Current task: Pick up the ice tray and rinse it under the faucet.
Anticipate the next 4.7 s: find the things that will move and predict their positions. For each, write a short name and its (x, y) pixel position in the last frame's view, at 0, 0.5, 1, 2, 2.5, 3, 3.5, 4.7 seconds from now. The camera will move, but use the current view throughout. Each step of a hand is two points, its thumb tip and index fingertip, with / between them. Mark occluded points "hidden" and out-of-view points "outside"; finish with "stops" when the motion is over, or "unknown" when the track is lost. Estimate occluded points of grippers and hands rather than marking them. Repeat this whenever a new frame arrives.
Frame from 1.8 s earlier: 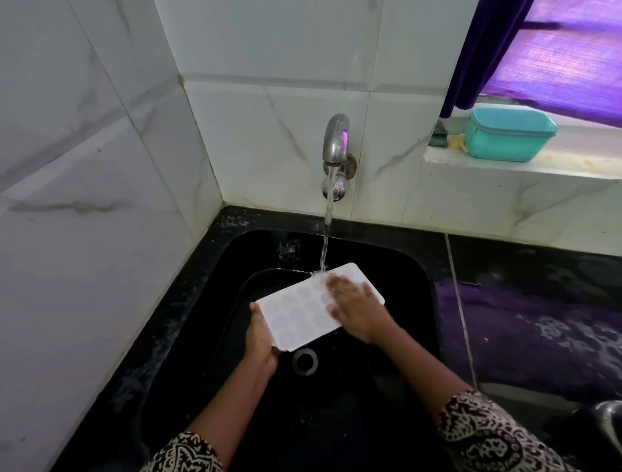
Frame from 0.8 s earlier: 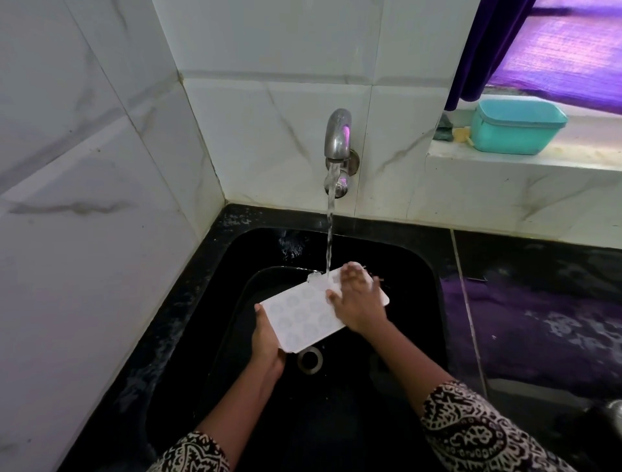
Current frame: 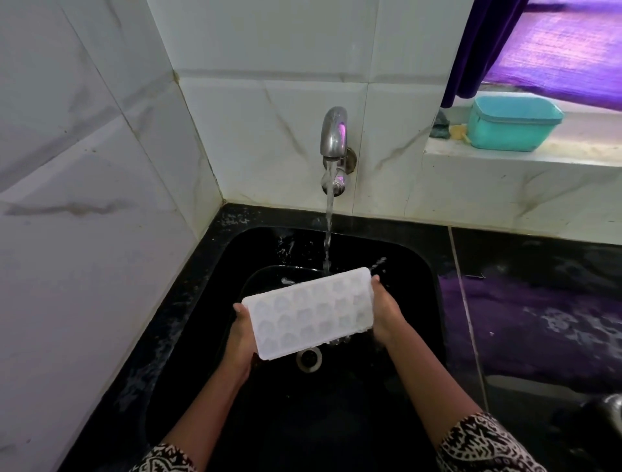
white ice tray: (310, 313) (348, 297) (365, 288) (335, 304) (334, 291) (306, 292) (301, 291) (318, 301)
left hand: (234, 298)/(267, 309) (296, 310)/(308, 307) (305, 274)/(312, 282) (272, 292)/(309, 308) (289, 311)/(290, 292) (263, 313)/(258, 284) (260, 301)/(255, 271) (270, 281)/(259, 278)
right hand: (371, 276)/(351, 288) (399, 266)/(403, 249) (415, 270)/(413, 251) (378, 266)/(372, 279) (374, 251)/(370, 254) (329, 169)/(323, 186) (352, 280)/(333, 291) (368, 293)/(370, 278)

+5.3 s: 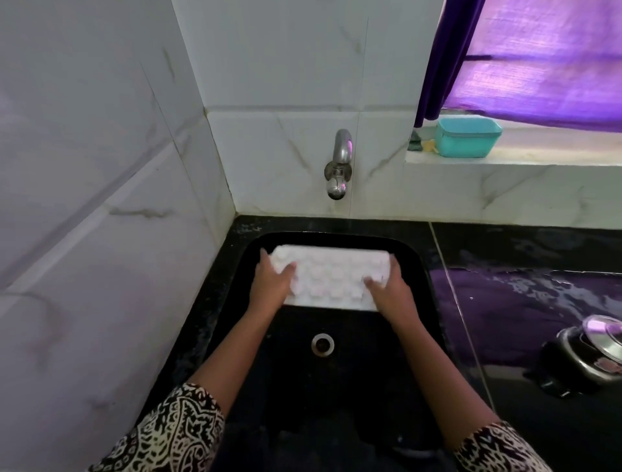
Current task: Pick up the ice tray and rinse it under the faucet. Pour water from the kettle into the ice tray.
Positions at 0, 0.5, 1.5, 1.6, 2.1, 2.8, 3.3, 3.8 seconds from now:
white ice tray: (330, 277) (336, 293) (497, 360) (525, 386) (596, 435) (595, 429) stops
small steel kettle: (595, 349) (595, 349) (595, 349) (595, 349) (595, 349) (585, 344) (590, 343) (565, 336)
left hand: (291, 261)/(262, 247) (303, 275)/(279, 263) (425, 344)/(401, 317) (451, 370)/(429, 341) outside/(492, 379) outside/(485, 375) outside/(488, 376) outside/(492, 376)
right hand: (366, 276)/(391, 253) (370, 288)/(396, 272) (585, 371)/(591, 344) (619, 398)/outside outside outside (617, 326)/outside (598, 313)/outside

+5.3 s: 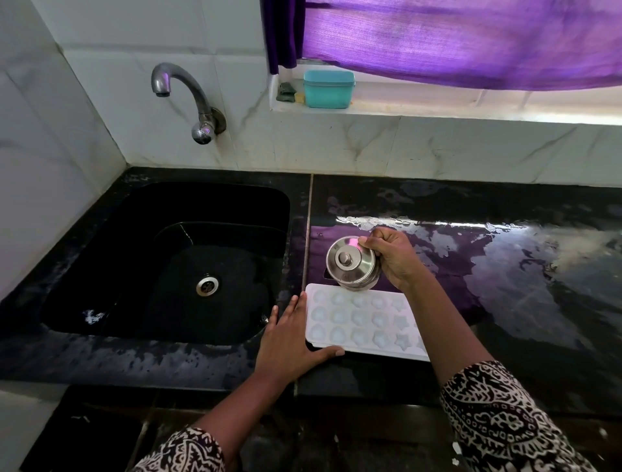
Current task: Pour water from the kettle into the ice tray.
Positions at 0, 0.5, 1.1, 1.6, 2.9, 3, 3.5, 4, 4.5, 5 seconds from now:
small steel kettle: (354, 264) (353, 264) (352, 264) (353, 262) (364, 249) (370, 252) (392, 265) (392, 283) (386, 286) (382, 285)
right hand: (359, 241)/(377, 248) (357, 242)/(377, 247) (354, 241)/(371, 245) (355, 239)/(375, 243) (377, 225)/(395, 236) (385, 226)/(402, 237) (409, 241)/(423, 250) (415, 260)/(431, 276) (410, 264)/(422, 278) (404, 263)/(417, 276)

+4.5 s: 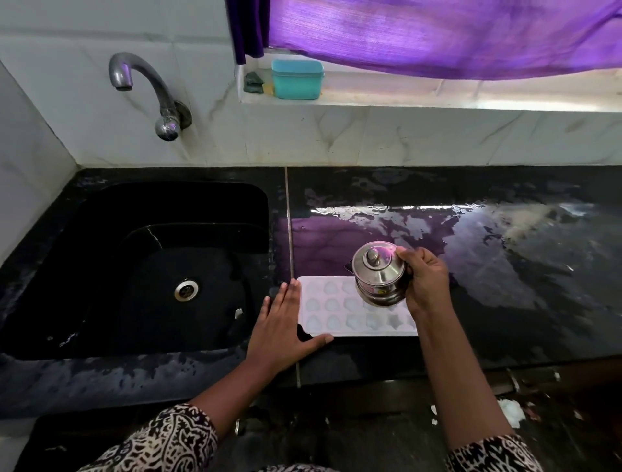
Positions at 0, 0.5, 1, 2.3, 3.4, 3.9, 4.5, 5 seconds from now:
small steel kettle: (380, 272) (377, 272) (375, 272) (374, 266) (399, 274) stops
right hand: (397, 250)/(410, 262) (391, 249)/(405, 260) (388, 248)/(402, 258) (390, 241)/(400, 250) (414, 248)/(430, 259) (412, 249)/(426, 262) stops

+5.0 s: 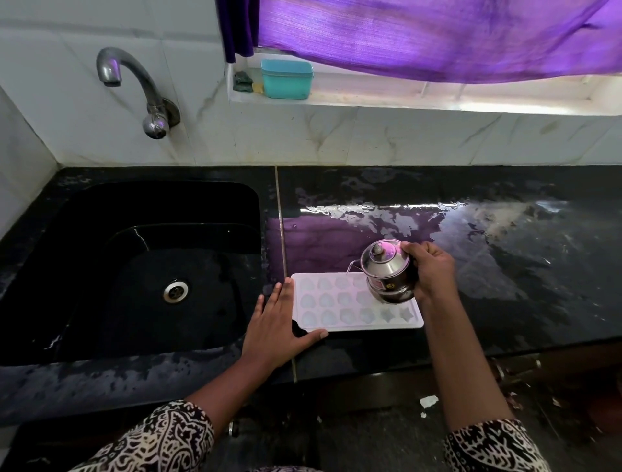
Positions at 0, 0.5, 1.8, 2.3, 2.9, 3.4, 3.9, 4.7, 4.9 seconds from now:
small steel kettle: (389, 271) (390, 266) (405, 276) (406, 277) (406, 274) (406, 273) (408, 268) (425, 276) (425, 275)
right hand: (400, 245)/(416, 255) (405, 243)/(418, 252) (420, 253)/(431, 261) (420, 252)/(432, 262) (419, 250)/(433, 259) (419, 249)/(431, 257) (424, 248)/(435, 254) (439, 253)/(452, 261) (441, 253)/(451, 260)

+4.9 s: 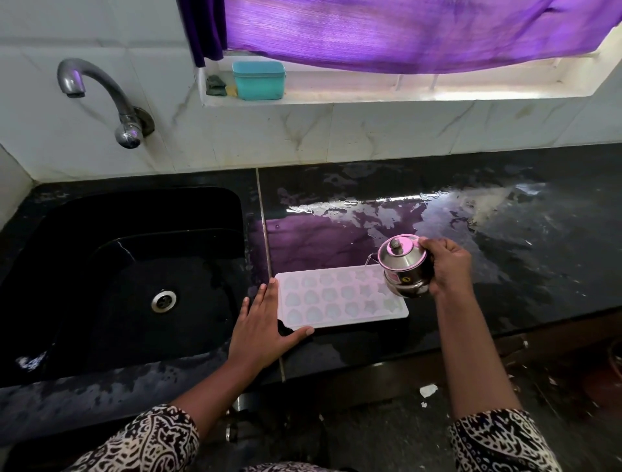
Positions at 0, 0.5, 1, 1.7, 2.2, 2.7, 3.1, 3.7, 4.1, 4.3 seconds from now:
small steel kettle: (405, 265) (405, 265) (405, 266) (405, 265) (406, 262) (420, 266) (425, 267) (423, 264) stops
right hand: (419, 241)/(429, 248) (418, 242)/(429, 250) (417, 242)/(427, 249) (418, 241)/(428, 249) (421, 240)/(431, 244) (437, 242)/(450, 249) (438, 243)/(453, 251) (433, 241)/(447, 248) stops

